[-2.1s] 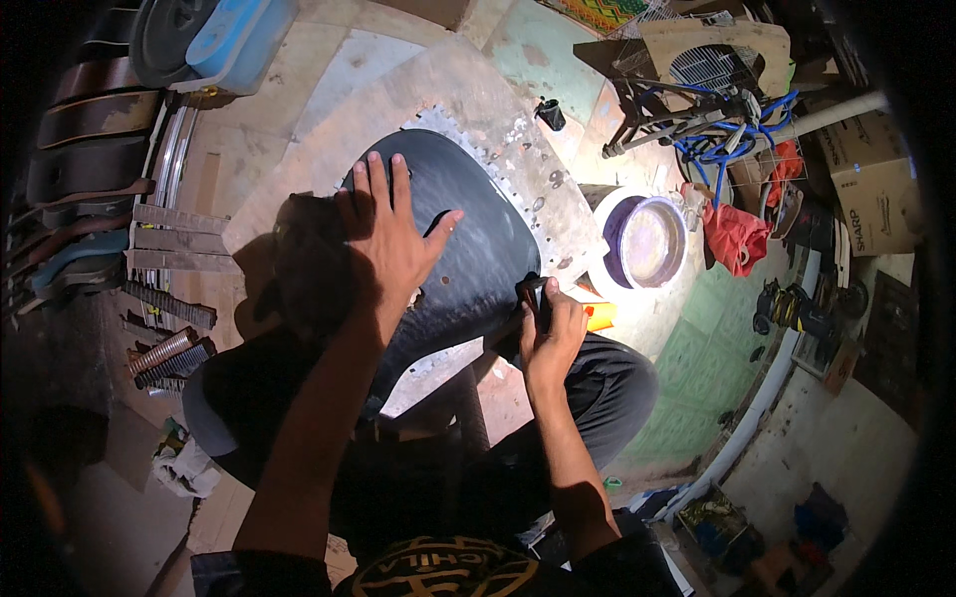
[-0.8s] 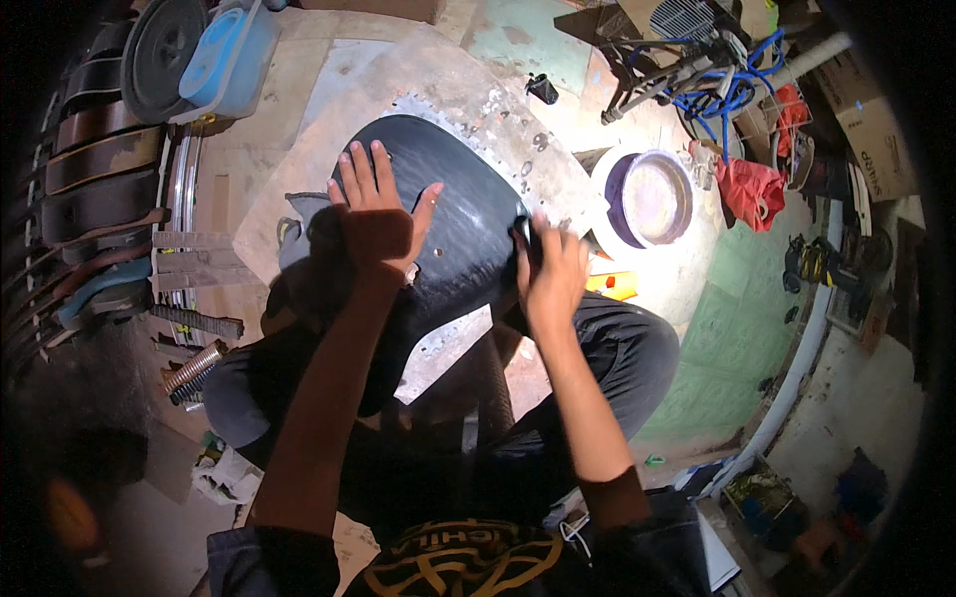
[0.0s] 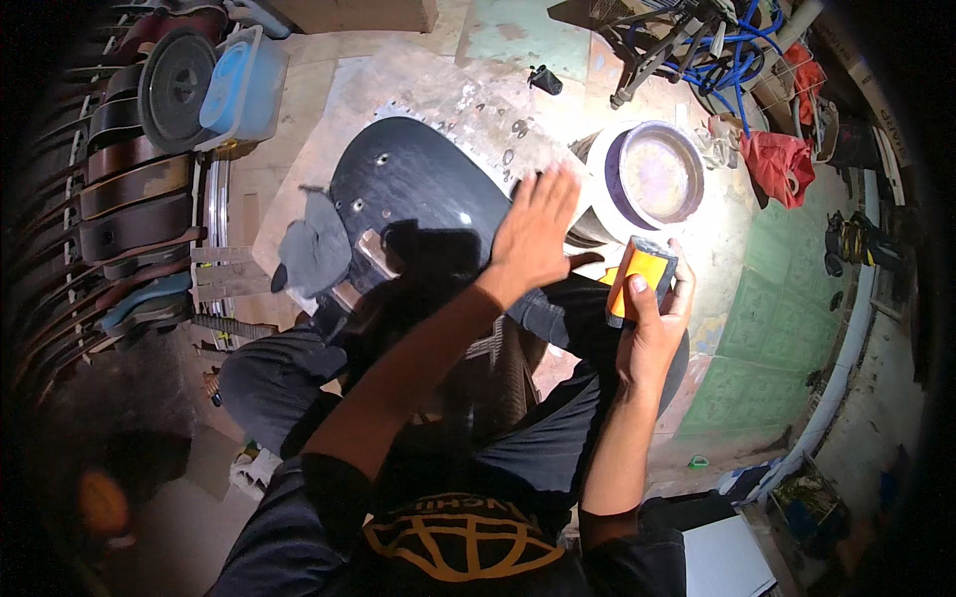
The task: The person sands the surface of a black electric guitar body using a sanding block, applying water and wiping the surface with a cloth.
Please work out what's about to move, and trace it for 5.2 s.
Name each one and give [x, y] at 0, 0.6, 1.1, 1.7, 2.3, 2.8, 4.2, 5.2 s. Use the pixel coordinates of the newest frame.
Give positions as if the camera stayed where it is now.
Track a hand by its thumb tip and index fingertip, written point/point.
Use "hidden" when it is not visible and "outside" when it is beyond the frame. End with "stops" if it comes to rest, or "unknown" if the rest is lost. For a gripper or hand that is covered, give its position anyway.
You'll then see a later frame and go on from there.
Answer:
orange sanding block with sandpaper: [639, 281] [633, 275] [624, 270] [619, 258] [608, 256] [603, 253] [609, 239] [679, 193]
left hand: [591, 251]/[577, 177] [542, 329]/[538, 278] [548, 341]/[543, 290] [552, 304]/[525, 235] [541, 270]/[516, 207] [511, 196]/[456, 137] [415, 318]/[374, 275] [370, 282]/[342, 216]
right hand: [632, 275]/[664, 245] [623, 269]/[657, 235] [615, 264]/[648, 230] [604, 256]/[640, 220] [591, 253]/[630, 216] [586, 254]/[624, 218] [589, 236]/[621, 208] [681, 190]/[691, 181]

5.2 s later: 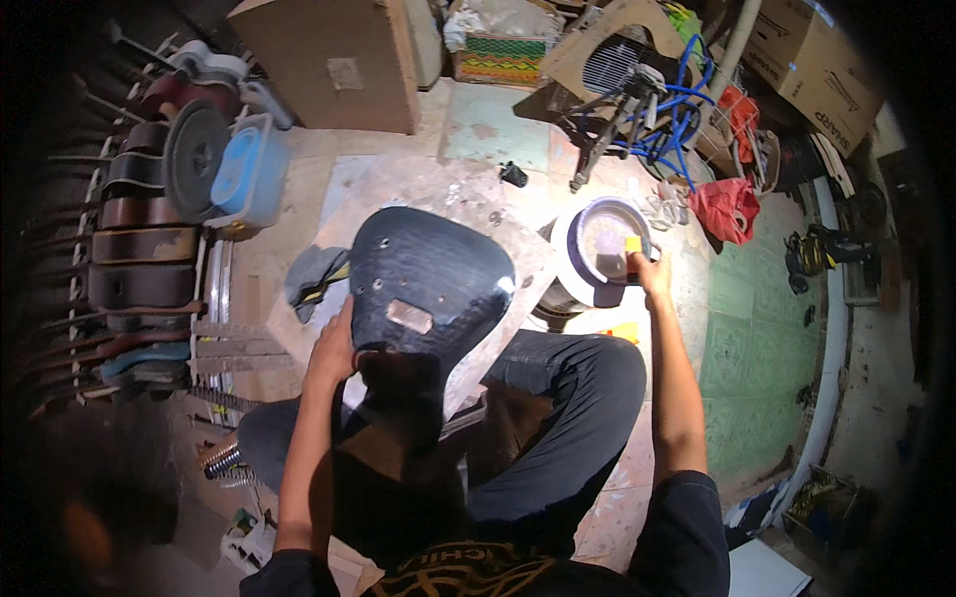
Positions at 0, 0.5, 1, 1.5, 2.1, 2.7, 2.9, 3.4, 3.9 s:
black electric guitar body: [421, 298] [425, 301] [408, 312] [422, 312] stops
orange sanding block with sandpaper: [635, 257] [611, 249] [570, 259] [479, 316] [481, 312] [475, 324] [484, 260] [480, 314] [484, 258]
left hand: [377, 353]/[353, 294] [372, 360]/[341, 305] [408, 374]/[350, 340] [409, 274]/[371, 249] stops
right hand: [636, 254]/[644, 244] [609, 255]/[618, 234] [564, 256]/[583, 235] [474, 312]/[493, 291] [476, 303]/[494, 284] [472, 307]/[490, 292] [478, 274]/[496, 258] [474, 309]/[490, 290] [477, 262]/[496, 241]

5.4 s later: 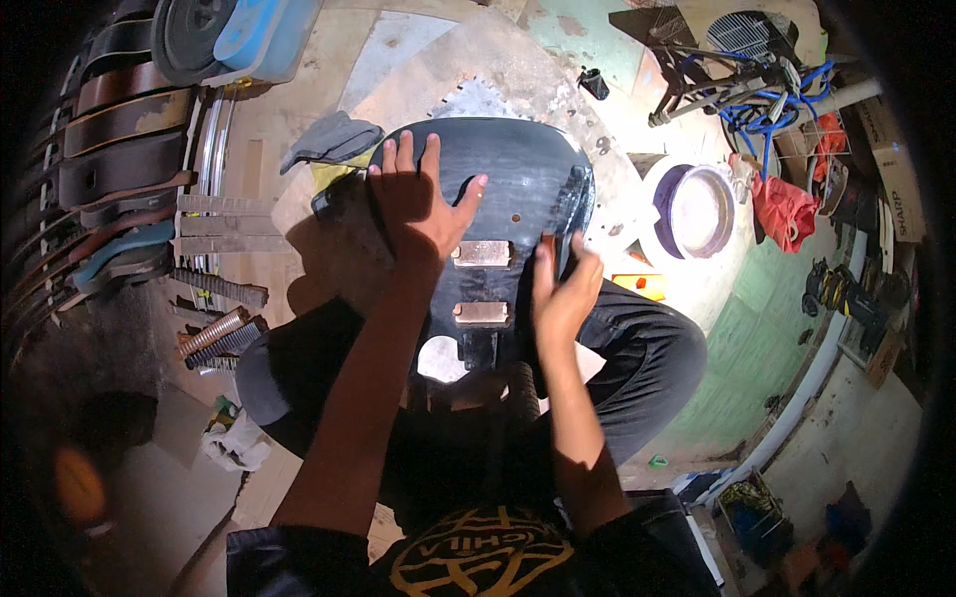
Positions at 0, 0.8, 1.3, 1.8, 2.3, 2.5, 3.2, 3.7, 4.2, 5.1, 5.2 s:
orange sanding block with sandpaper: [557, 255] [566, 200] [525, 298] [539, 208] [516, 286] [542, 194] [547, 220] [549, 267] [578, 208] [572, 226] [583, 200]
right hand: [552, 231]/[581, 225] [548, 216]/[572, 205] [521, 277]/[543, 259] [530, 229]/[546, 208] [516, 272]/[524, 243] [528, 221]/[542, 198] [529, 235]/[553, 218] [541, 247]/[570, 240] [555, 221]/[586, 217] [560, 214]/[594, 211] [567, 198]/[600, 196]

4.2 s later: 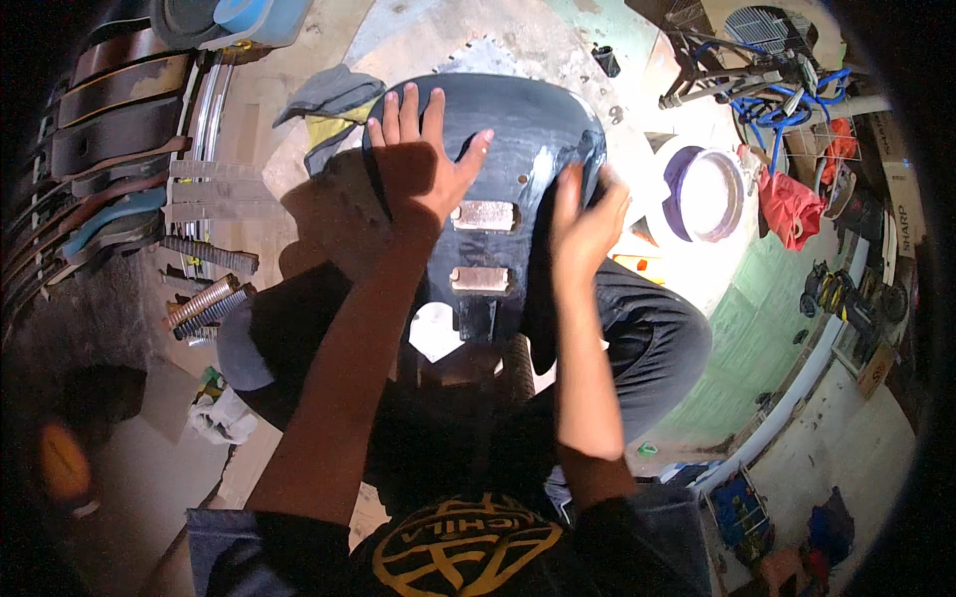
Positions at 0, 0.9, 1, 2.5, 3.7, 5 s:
orange sanding block with sandpaper: [587, 178] [580, 196] [592, 170] [560, 229] [592, 137] [578, 145]
right hand: [562, 189]/[595, 187] [568, 182]/[603, 182] [576, 167]/[610, 168] [546, 219]/[587, 214] [583, 140]/[608, 134] [568, 146]/[591, 133]

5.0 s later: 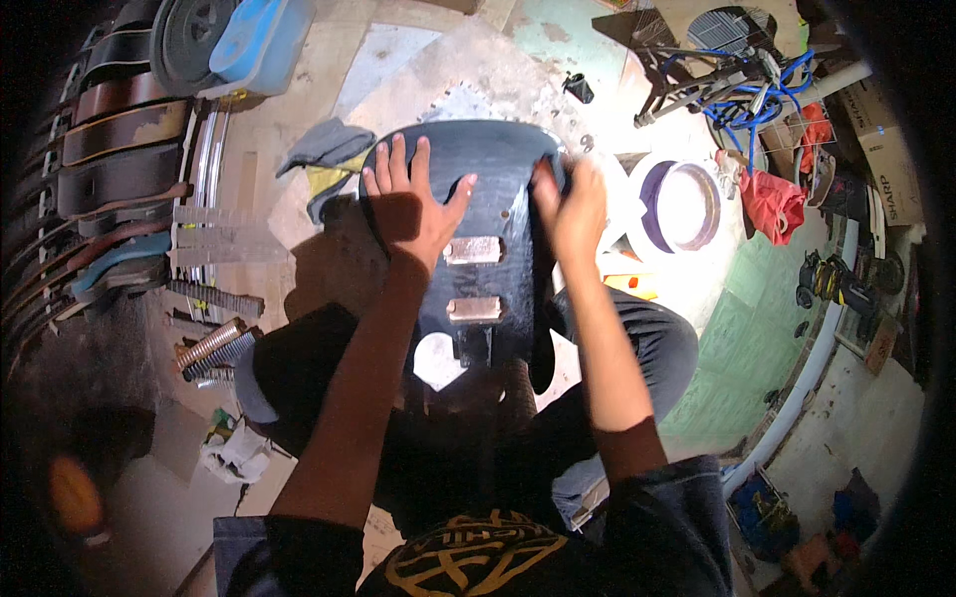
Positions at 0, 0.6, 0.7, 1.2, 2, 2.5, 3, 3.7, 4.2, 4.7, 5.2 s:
orange sanding block with sandpaper: [553, 175] [539, 264] [566, 187] [535, 272] [527, 285] [694, 201] [716, 270] [690, 250] stops
gray and yellow cloth: [326, 157] [326, 157] [326, 157] [326, 157] [326, 157] [323, 164] [366, 132] [546, 180] [521, 289] [427, 161] [540, 237]
left hand: [466, 182]/[422, 142] [468, 180]/[421, 139] [469, 177]/[422, 137] [469, 179]/[422, 137] [470, 183]/[422, 143] [404, 137]/[340, 118] [337, 165]/[316, 160] [531, 220]/[556, 184] [517, 310]/[517, 290] [441, 172]/[423, 143] [535, 262]/[558, 235]
right hand: [543, 178]/[563, 162] [525, 255]/[552, 243] [554, 187]/[579, 182] [522, 264]/[553, 256] [512, 281]/[546, 268] [683, 186]/[718, 177] [722, 258]/[735, 255] [691, 239]/[708, 227] [703, 247]/[716, 235] [708, 250]/[715, 233] [705, 242]/[714, 230]

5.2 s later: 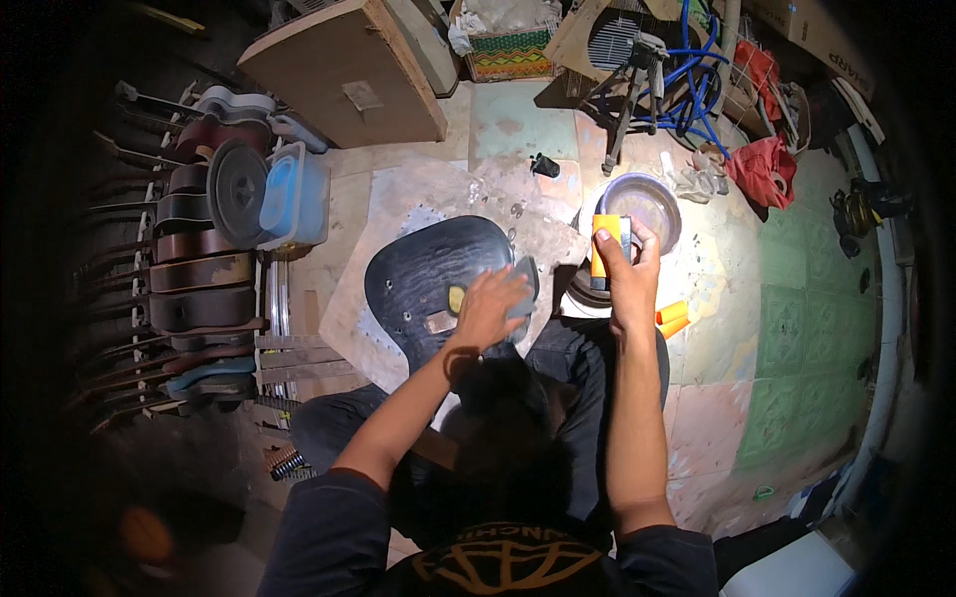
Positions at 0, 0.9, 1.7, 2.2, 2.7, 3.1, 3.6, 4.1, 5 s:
orange sanding block with sandpaper: [609, 249] [615, 257] [629, 252] [647, 256] [643, 253] [634, 252] [641, 254] [633, 244] [641, 257]
gray and yellow cloth: [500, 296] [375, 302] stops
left hand: [518, 320]/[528, 291] [441, 237]/[394, 221] [505, 231]/[468, 203] [553, 333]/[539, 284] [551, 381]/[538, 329] [494, 231]/[466, 201] [485, 223]/[461, 197] [539, 383]/[532, 340] [502, 282]/[466, 245]
right hand: [601, 231]/[626, 218] [605, 240]/[627, 226] [624, 236]/[642, 225] [646, 237]/[657, 230] [640, 235]/[653, 225] [627, 235]/[642, 226] [635, 237]/[649, 226] [635, 228]/[644, 217] [651, 239]/[641, 230]

